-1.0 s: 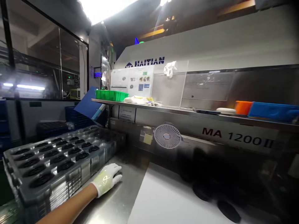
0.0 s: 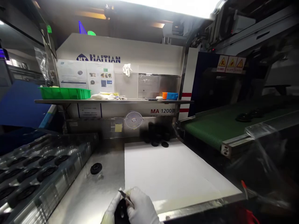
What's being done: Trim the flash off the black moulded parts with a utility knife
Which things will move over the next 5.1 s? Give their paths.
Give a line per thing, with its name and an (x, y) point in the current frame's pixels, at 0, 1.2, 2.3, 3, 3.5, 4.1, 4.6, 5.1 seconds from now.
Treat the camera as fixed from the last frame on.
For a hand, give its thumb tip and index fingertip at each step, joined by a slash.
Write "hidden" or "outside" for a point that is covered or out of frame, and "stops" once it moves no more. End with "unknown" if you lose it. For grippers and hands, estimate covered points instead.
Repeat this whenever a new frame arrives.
black round moulded part: (121, 213) (141, 192) (140, 192) (140, 193) (140, 195) (141, 195) (139, 197) (140, 195)
utility knife: (125, 197) (148, 197) (148, 195) (147, 198) (147, 200) (147, 200) (145, 204) (145, 201)
left hand: (128, 189)/(130, 198) (138, 177)/(137, 175) (138, 177)/(138, 174) (138, 176)/(138, 175) (138, 179)/(138, 176) (138, 178)/(139, 175) (138, 182)/(140, 176) (135, 179)/(136, 178)
right hand: (130, 205)/(124, 202) (151, 197)/(151, 205) (151, 195)/(150, 203) (150, 202)/(149, 208) (151, 204)/(148, 209) (151, 203)/(148, 207) (149, 205)/(146, 212) (149, 203)/(147, 211)

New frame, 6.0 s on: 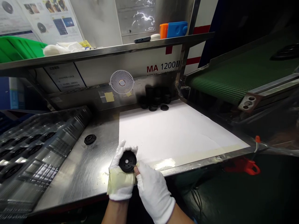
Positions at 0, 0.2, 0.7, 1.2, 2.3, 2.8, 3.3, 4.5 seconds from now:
black round moulded part: (128, 161) (126, 168) (125, 164) (127, 164) (129, 168) (125, 175) (130, 188) (133, 188)
utility knife: (135, 167) (136, 167) (133, 172) (132, 175) hidden hidden (181, 168) (168, 172)
left hand: (123, 151)/(124, 143) (122, 155)/(128, 146) (122, 154)/(124, 145) (123, 151)/(124, 144) (124, 152)/(127, 148) (119, 157)/(124, 152) (127, 160)/(138, 160) (126, 168)/(139, 170)
right hand: (138, 169)/(136, 175) (140, 168)/(137, 172) (137, 173)/(136, 178) (136, 178)/(133, 182) unknown

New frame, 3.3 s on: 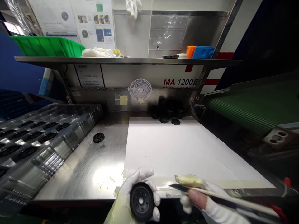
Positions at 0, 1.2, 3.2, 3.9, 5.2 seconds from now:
black round moulded part: (142, 201) (143, 202) (150, 209) (148, 211) (148, 200)
utility knife: (206, 195) (188, 194) (187, 204) (183, 200) (188, 206)
left hand: (141, 169)/(151, 171) (137, 177)/(150, 183) (145, 183)/(161, 200) (145, 184)/(160, 197) (154, 197)/(153, 193)
right hand: (188, 185)/(178, 181) (166, 191)/(164, 199) (163, 198)/(160, 208) (158, 198)/(162, 213) (165, 199)/(163, 203)

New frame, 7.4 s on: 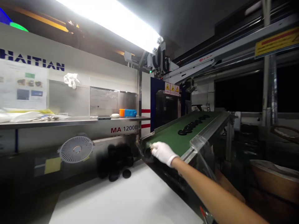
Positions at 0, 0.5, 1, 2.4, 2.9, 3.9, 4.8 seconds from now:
black round moulded part: (149, 154) outside outside outside outside outside outside
utility knife: (151, 147) outside outside outside outside outside outside
right hand: (152, 150)/(153, 152) outside outside outside outside outside unknown

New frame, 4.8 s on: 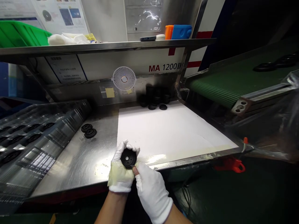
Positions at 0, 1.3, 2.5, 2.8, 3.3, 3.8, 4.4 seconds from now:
black round moulded part: (128, 158) (122, 163) (85, 141) stops
black round moulded part: hidden hidden hidden (147, 149) (120, 158) (124, 156) (126, 155)
utility knife: (134, 167) hidden hidden (150, 135) (136, 158) (133, 160) (135, 158)
left hand: (124, 145)/(126, 143) (115, 149)/(119, 144) (107, 132)/(103, 125) (130, 137)/(138, 137) (120, 146)/(121, 144) (123, 143)/(122, 142) (125, 140)/(124, 139)

